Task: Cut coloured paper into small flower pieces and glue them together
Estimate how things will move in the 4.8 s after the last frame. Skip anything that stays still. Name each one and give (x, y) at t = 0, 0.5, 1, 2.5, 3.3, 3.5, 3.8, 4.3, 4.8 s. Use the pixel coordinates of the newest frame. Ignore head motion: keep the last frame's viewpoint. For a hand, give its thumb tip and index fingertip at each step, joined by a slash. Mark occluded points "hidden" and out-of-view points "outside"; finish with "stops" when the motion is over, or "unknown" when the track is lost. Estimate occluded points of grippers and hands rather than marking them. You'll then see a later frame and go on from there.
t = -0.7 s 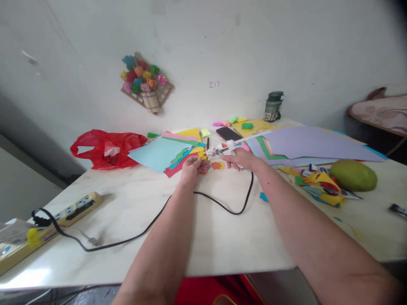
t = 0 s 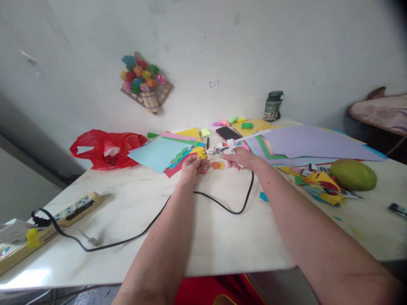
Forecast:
white hot glue gun: (225, 149) (225, 149) (225, 148) (234, 138) (218, 152) (218, 155) stops
yellow paper flower: (202, 155) (202, 155) (201, 154) (191, 147) (197, 148) (199, 149) (203, 151) stops
small pink paper flower: hidden hidden hidden (228, 166) hidden hidden hidden hidden (220, 149)
left hand: (203, 156)/(200, 159) (203, 156)/(200, 159) (203, 156)/(200, 158) (191, 151)/(190, 153) (196, 151)/(194, 154) (199, 152)/(197, 154) (204, 154)/(201, 157) stops
right hand: (220, 156)/(231, 165) (219, 156)/(230, 165) (219, 155)/(230, 164) (228, 147)/(232, 150) (223, 159)/(222, 152) (223, 160)/(222, 154) (226, 160)/(225, 160) (228, 166)/(228, 166) (220, 154)/(220, 152)

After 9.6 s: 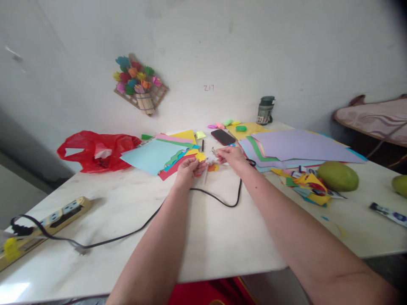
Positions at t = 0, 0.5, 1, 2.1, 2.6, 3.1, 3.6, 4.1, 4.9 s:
left hand: (200, 160)/(196, 160) (201, 160)/(197, 161) (201, 160)/(197, 161) (201, 160)/(197, 161) (201, 160)/(197, 161) (201, 160)/(197, 161) (201, 160)/(198, 161) (202, 161)/(197, 161) (205, 162)/(205, 163)

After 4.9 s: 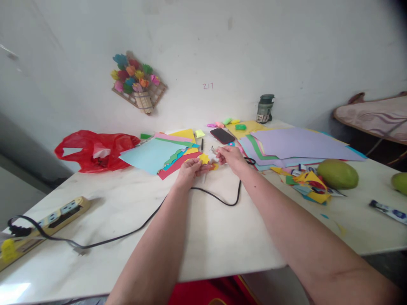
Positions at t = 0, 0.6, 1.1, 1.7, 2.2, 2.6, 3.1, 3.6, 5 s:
small pink paper flower: (217, 151) (214, 151) (209, 155) (205, 159) stops
right hand: (217, 148)/(217, 153) (213, 151)/(215, 151) (207, 156)/(210, 154) (205, 158)/(206, 157) (204, 159)/(206, 159) (206, 160)/(206, 158) (207, 154)/(210, 156) (203, 159)/(209, 161) (204, 157)/(209, 161)

